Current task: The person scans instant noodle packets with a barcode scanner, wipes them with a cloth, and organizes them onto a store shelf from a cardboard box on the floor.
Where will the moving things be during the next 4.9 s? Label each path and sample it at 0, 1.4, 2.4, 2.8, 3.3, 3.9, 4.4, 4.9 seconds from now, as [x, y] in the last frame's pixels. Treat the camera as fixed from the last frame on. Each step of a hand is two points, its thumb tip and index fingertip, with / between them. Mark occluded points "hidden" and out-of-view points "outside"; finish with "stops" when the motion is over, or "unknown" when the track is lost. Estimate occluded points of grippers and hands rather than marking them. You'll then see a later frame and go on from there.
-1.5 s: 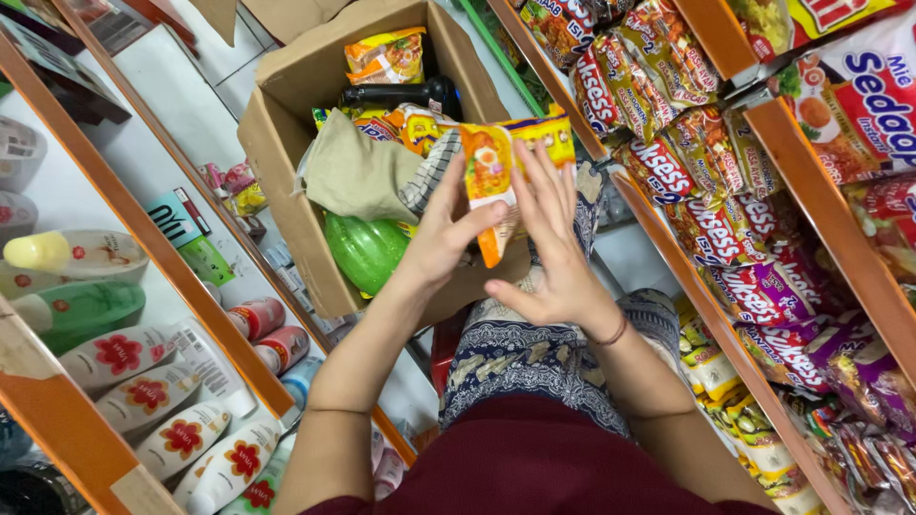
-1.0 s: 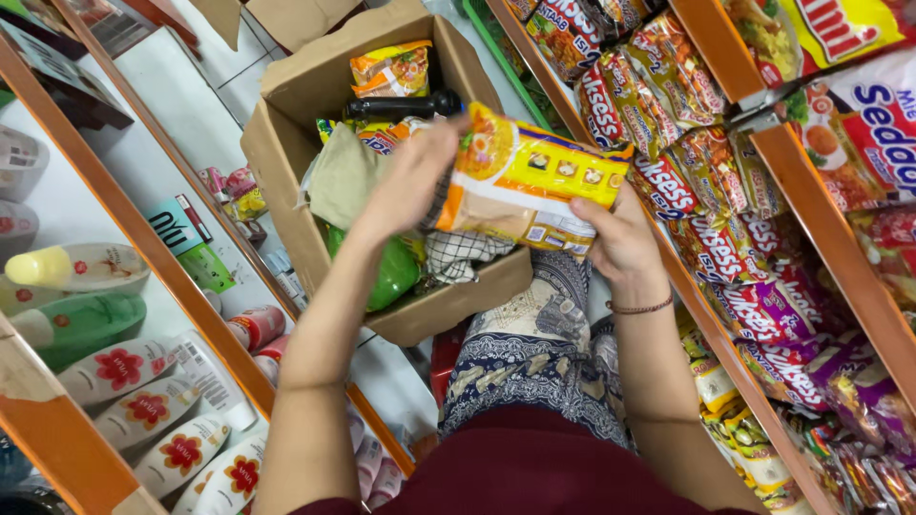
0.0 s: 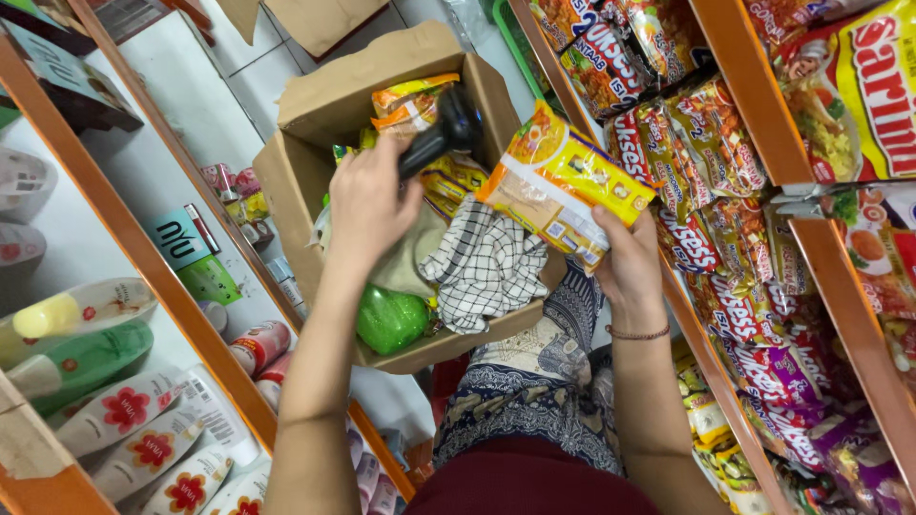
yellow Mie Sedaap noodle packet: [567, 186] [606, 161] [585, 161] [579, 162] [592, 172] [582, 197] [634, 267] [862, 348]
black barcode scanner: [444, 132] [478, 201] [519, 296] [513, 302] [439, 185] [435, 196] [413, 162] [413, 162]
left hand: [411, 182]/[400, 149] [568, 272]/[546, 237] [539, 360]/[536, 312] [537, 361]/[533, 309] [452, 238]/[415, 186] [515, 225]/[503, 191] [578, 291]/[575, 179] [851, 292]/[870, 249]
right hand: [599, 208]/[598, 182] [603, 223]/[602, 184] [589, 208]/[627, 157] [588, 205]/[631, 157] [585, 215]/[652, 166] [573, 236]/[632, 189] [643, 304]/[751, 245] [829, 375]/[852, 330]

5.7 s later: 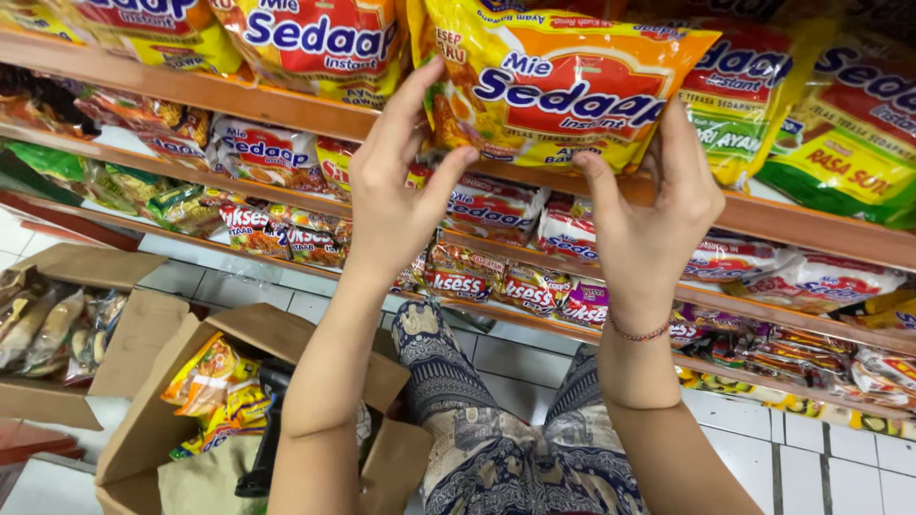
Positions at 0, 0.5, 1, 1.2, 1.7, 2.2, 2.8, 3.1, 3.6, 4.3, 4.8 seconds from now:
yellow Mie Sedaap noodle packet: [555, 93] [538, 64] [538, 62] [528, 54] [524, 52] [530, 53] stops
Mie Sedaap Kari Ayam noodle packet: [733, 100] [733, 100] [733, 100] [733, 100] [733, 100] [742, 112] [780, 127] [767, 127] [767, 118] [768, 104] [733, 83]
left hand: [467, 148]/[430, 65] [457, 114]/[425, 46] [537, 135]/[549, 71] [548, 128]/[563, 64] [573, 127]/[576, 54] [564, 129]/[571, 50] [577, 119]/[575, 43] [606, 134]/[603, 65] [658, 154]/[643, 87] [633, 136]/[667, 81] [607, 130]/[631, 61]
right hand: [582, 148]/[658, 103] [583, 132]/[624, 88] [601, 133]/[638, 99] [743, 149]/[791, 126] [729, 156]/[765, 136] [779, 188]/[847, 124] [791, 198]/[857, 147] [782, 199]/[842, 153] [778, 181]/[841, 137] [756, 170]/[817, 135] [733, 168]/[795, 116]

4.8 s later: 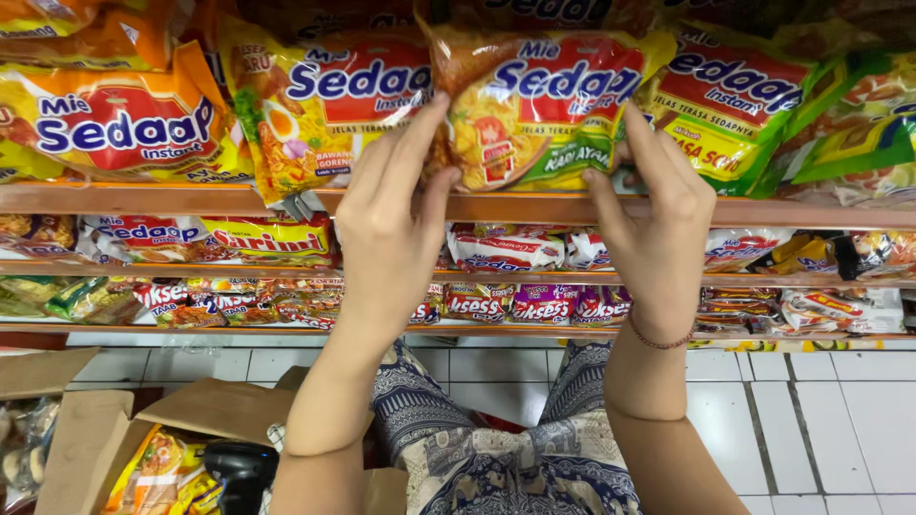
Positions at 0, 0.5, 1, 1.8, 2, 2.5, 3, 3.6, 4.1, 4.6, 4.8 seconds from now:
Mie Sedaap Kari Ayam noodle packet: [544, 107] [537, 115] [530, 112] [538, 107] [525, 105] [502, 108] stops
green Mie Sedaap Soto noodle packet: [727, 107] [727, 107] [726, 119] [754, 114] [755, 117] [782, 126] [776, 144] [722, 131] [754, 148] [758, 145] [775, 138]
green Mie Sedaap Soto noodle packet: [852, 122] [852, 122] [852, 122] [852, 122] [852, 122] [852, 122] [852, 122] outside outside outside outside
left hand: [448, 169]/[435, 106] [444, 169]/[428, 100] [453, 165]/[439, 108] [590, 210]/[608, 159] [593, 205]/[595, 152] [688, 177]/[658, 116] [680, 164]/[658, 151] [644, 158]/[627, 139] [647, 182]/[663, 102] [641, 192]/[691, 107] [655, 185]/[708, 106]
right hand: [593, 173]/[629, 116] [653, 174]/[690, 139] [731, 189]/[804, 147] [806, 183]/[843, 164] [834, 195]/[879, 164] [837, 191]/[904, 171] [873, 225]/outside [860, 153]/[890, 134] [836, 208]/outside [831, 209]/outside [800, 220]/outside

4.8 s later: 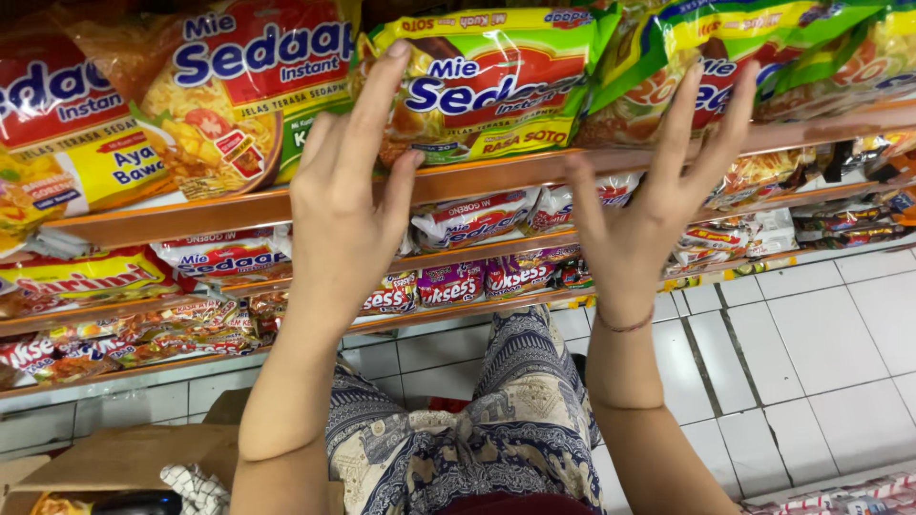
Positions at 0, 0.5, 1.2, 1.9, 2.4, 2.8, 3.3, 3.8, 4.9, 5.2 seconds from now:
black barcode scanner: [137, 505] [137, 505] [137, 505] [137, 505] outside outside hidden hidden outside outside
green Mie Sedaap Soto noodle packet: [484, 86] [480, 99] [446, 99] stops
green Mie Sedaap Soto noodle packet: [704, 72] [698, 74] [667, 79] stops
yellow Mie Sedaap noodle packet: hidden hidden hidden hidden outside outside outside outside [288, 166] [342, 103]
left hand: [411, 153]/[387, 64] [407, 156]/[391, 77] [380, 208]/[319, 163] outside outside outside outside outside [214, 250]/[38, 207] [274, 180]/[135, 108]
right hand: [575, 162]/[689, 93] [554, 165]/[682, 92] [574, 190]/[664, 146] [133, 458]/[107, 446] outside outside [107, 460]/[120, 510] [115, 494]/[98, 464] [364, 192]/[419, 154] [429, 142]/[466, 93]

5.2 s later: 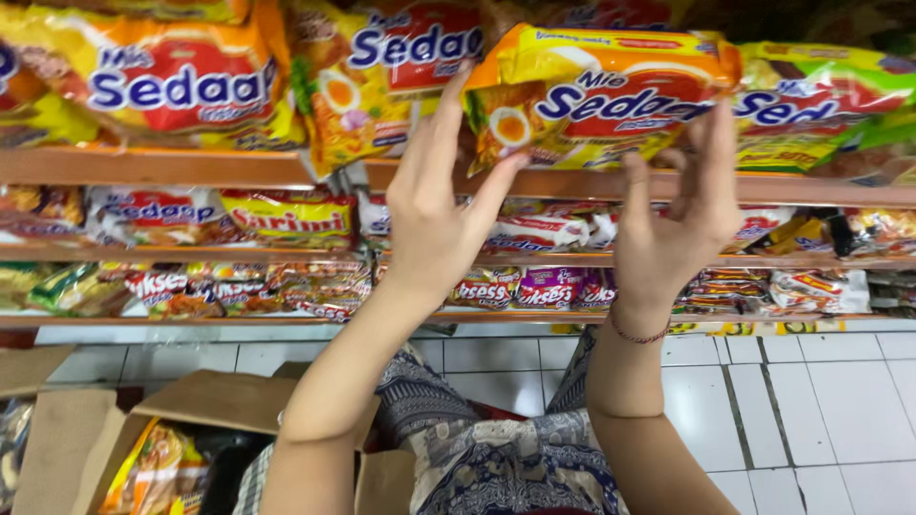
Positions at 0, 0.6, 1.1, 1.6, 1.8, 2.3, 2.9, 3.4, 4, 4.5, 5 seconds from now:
yellow Mie Sedaap noodle packet: [601, 100] [596, 110] [608, 105] [600, 103] [593, 98] [578, 109] hidden hidden hidden hidden hidden
yellow Mie Sedaap noodle packet: [157, 469] [157, 469] [157, 469] [157, 469] [157, 469] [157, 469] [157, 469] [174, 444] [155, 454] [252, 426] [270, 429]
left hand: [520, 156]/[462, 68] [516, 150]/[491, 79] [383, 148]/[343, 112] [361, 135]/[325, 100] [357, 135]/[337, 96] [330, 145]/[321, 121] [325, 370]/[304, 353] [151, 482]/[137, 485] [123, 501]/[117, 508] outside outside
right hand: [640, 152]/[718, 115] [635, 150]/[696, 106] [609, 160]/[672, 112] [504, 165]/[551, 106] [504, 166]/[547, 100] [507, 176]/[531, 119] [348, 318]/[344, 290] [208, 442]/[181, 435] [205, 434]/[195, 423] [197, 382]/[155, 429] [231, 390]/[184, 411]

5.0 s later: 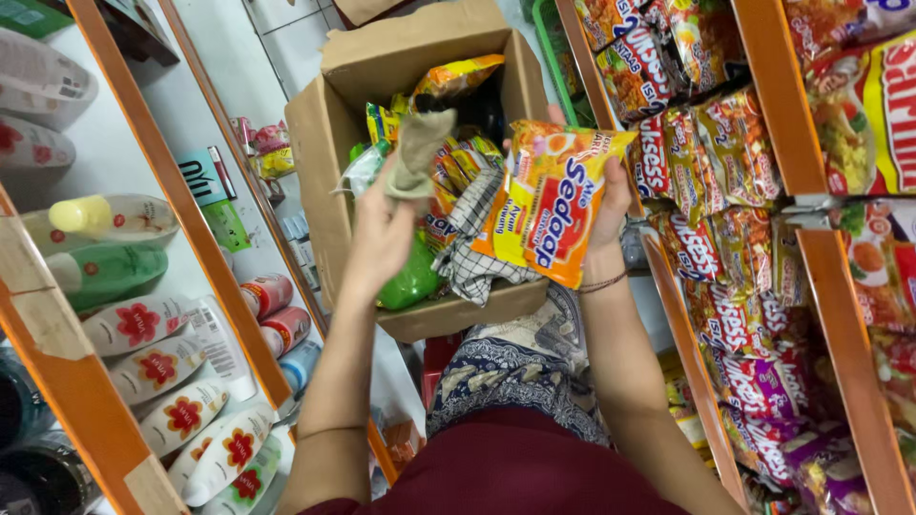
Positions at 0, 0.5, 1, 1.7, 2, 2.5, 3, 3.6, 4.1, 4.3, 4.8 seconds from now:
yellow Mie Sedaap noodle packet: [555, 200] [606, 229] [634, 217] [574, 206] [634, 203] [611, 206] [629, 219] [651, 246] [600, 256] [595, 242] [635, 238]
beige cloth: [415, 154] [603, 209] [614, 276] [524, 239] [603, 277] [618, 286] [419, 195] [416, 225] stops
black and white checkered cloth: [475, 250] [475, 250] [475, 250] [475, 250] [475, 250] [475, 250] [475, 250] [546, 211] [577, 239] [562, 251] [536, 258]
left hand: [422, 194]/[425, 147] [610, 282]/[627, 215] [603, 345]/[638, 300] [561, 269]/[551, 219] [609, 340]/[626, 279] [615, 340]/[648, 289] [458, 224]/[414, 172] [519, 238]/[530, 193] [601, 292]/[615, 258] [583, 287]/[604, 270] [539, 299]/[551, 277]
right hand: [620, 152]/[546, 110] [646, 223]/[606, 159] [726, 221]/[670, 146] [634, 204]/[657, 165] [714, 246]/[635, 162] [683, 234]/[604, 193] [721, 204]/[640, 149] [736, 237]/[685, 191] [646, 244]/[592, 206] [646, 232]/[589, 210] [729, 236]/[652, 180]

